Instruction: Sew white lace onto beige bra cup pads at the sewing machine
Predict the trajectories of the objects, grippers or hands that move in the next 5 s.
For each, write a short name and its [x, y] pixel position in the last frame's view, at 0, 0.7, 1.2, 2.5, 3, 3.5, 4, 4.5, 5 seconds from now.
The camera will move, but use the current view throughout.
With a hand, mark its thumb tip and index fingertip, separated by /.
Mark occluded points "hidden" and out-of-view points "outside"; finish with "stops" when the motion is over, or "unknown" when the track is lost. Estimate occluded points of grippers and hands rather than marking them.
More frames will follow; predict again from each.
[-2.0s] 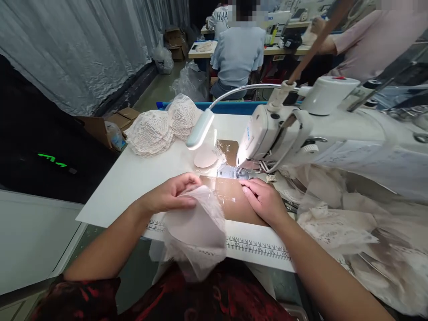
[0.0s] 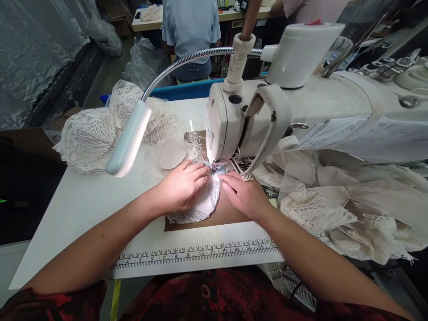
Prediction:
beige bra cup pad with white lace: [199, 198] [197, 197] [195, 189] [193, 186] [194, 180] [194, 175] [191, 172] stops
left hand: [201, 191]/[212, 181] [209, 202]/[216, 186] [205, 189]/[213, 178] [210, 188]/[216, 179] [208, 185]/[216, 175] [206, 183]/[211, 170] [204, 192]/[209, 182] [205, 189]/[215, 179] [208, 192]/[212, 175]
right hand: [225, 183]/[217, 177] [225, 189]/[215, 188] [225, 184]/[215, 177] [224, 185]/[215, 180] [226, 187]/[215, 183] [224, 185]/[214, 176] [225, 187]/[215, 181] [224, 188]/[214, 183] [226, 192]/[216, 189]

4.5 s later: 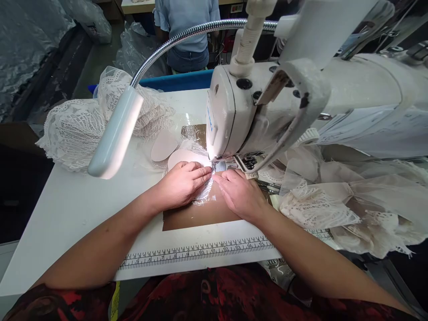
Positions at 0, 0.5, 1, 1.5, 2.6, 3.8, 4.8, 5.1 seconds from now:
beige bra cup pad with white lace: [190, 168] [190, 167] [190, 168] [190, 166] [191, 169] [189, 167] [188, 160] [187, 157]
left hand: [204, 186]/[214, 176] [207, 190]/[212, 172] [206, 188]/[205, 184] [205, 185]/[199, 189] [205, 193]/[210, 189] [207, 194]/[212, 187] [208, 183]/[214, 175] [205, 179]/[212, 171]
right hand: [224, 185]/[214, 179] [226, 189]/[216, 186] [220, 198]/[212, 193] [219, 199]/[212, 194] [215, 204]/[211, 197] [225, 196]/[215, 193] [225, 186]/[215, 181] [226, 183]/[213, 174]

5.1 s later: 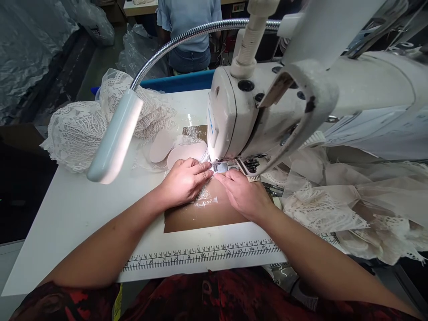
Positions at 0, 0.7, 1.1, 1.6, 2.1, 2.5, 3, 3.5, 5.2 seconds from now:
beige bra cup pad with white lace: [188, 159] [192, 183] [191, 183] [191, 185] [189, 181] [189, 176] [185, 169] [180, 164] [195, 227]
dark metal thread snips: [273, 189] [273, 189] [273, 189] [273, 189] [273, 189] [273, 189] [273, 189] [273, 189] [220, 191]
left hand: [207, 181]/[213, 173] [207, 192]/[204, 181] [214, 196]/[215, 178] [214, 195]/[216, 175] [213, 192]/[216, 185] [211, 188]/[216, 177] [206, 186]/[215, 178] [202, 177]/[209, 166] [200, 203]/[201, 202]
right hand: [228, 184]/[215, 175] [230, 186]/[220, 178] [225, 196]/[218, 192] [221, 200]/[220, 197] [222, 201]/[221, 199] [222, 198]/[219, 194] [221, 195]/[216, 187] [219, 189]/[214, 181] [219, 194]/[218, 197]

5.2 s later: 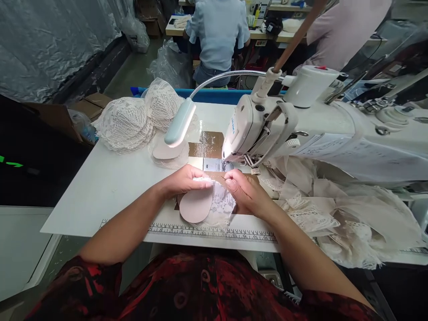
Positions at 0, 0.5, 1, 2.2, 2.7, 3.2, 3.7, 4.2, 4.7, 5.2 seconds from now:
beige bra cup pad with white lace: [204, 204] [205, 210] [205, 212] [215, 216] [217, 219] [219, 223] [237, 221] [233, 221] stops
beige bra cup pad with white lace: [168, 149] [168, 149] [168, 149] [168, 149] [168, 149] [168, 149] [186, 183] [189, 199] [192, 207] [194, 208]
dark metal thread snips: [229, 180] [223, 189] [223, 186] [229, 185] [223, 192] [230, 182] [231, 201] [217, 181] [222, 175] [214, 184]
right hand: [228, 181]/[225, 186] [217, 193]/[215, 190] [216, 190]/[215, 184] [227, 187]/[220, 184] [218, 194]/[217, 194] [223, 187]/[223, 181] [232, 202]/[230, 206] [207, 187]/[212, 191] [220, 178]/[213, 176] [212, 187]/[211, 186]

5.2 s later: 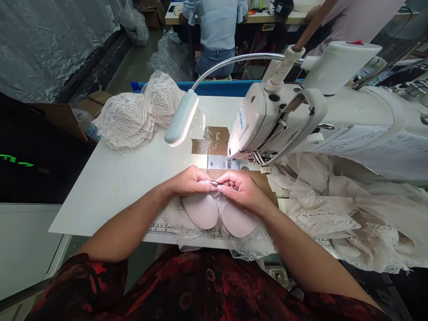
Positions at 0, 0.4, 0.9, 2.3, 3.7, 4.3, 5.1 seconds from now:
beige bra cup pad with white lace: [199, 209] [200, 208] [196, 206] [202, 208] [208, 203] stops
left hand: [217, 189]/[212, 193] [218, 189]/[216, 193] [196, 187]/[199, 184] [217, 187]/[214, 189] [208, 179]/[213, 180] [208, 179]/[214, 179] [211, 181]/[207, 189]
right hand: [218, 187]/[216, 185] [216, 186]/[214, 178] [215, 184]/[215, 187] [218, 186]/[217, 184] [219, 185]/[214, 171] stops

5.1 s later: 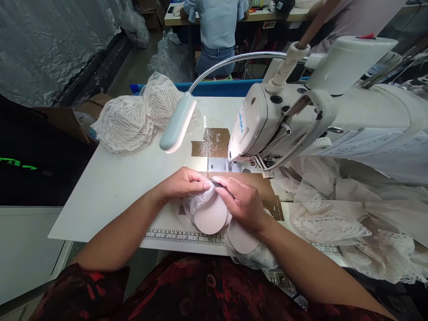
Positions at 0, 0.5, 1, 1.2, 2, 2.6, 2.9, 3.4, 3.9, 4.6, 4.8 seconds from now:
dark metal thread snips: [221, 185] [229, 187] [224, 186] [225, 186] [224, 187] [231, 182] [230, 185] [229, 186] [238, 197] [226, 186] [226, 187]
left hand: [211, 186]/[207, 194] [211, 194]/[212, 187] [211, 182]/[216, 181] [211, 183]/[217, 180] [214, 185]/[214, 189] [212, 184]/[208, 189] [216, 187]/[213, 192] [215, 190]/[213, 195] [211, 187]/[207, 191] [205, 176]/[191, 175] [202, 175]/[200, 165]
right hand: [219, 188]/[213, 177] [219, 186]/[223, 194] [223, 189]/[218, 174] [223, 188]/[217, 173] [221, 187]/[216, 171] [224, 187]/[222, 177] [217, 188]/[219, 187] [224, 188]/[224, 189] [228, 195]/[231, 200] [217, 193]/[220, 197] [218, 194]/[219, 197]

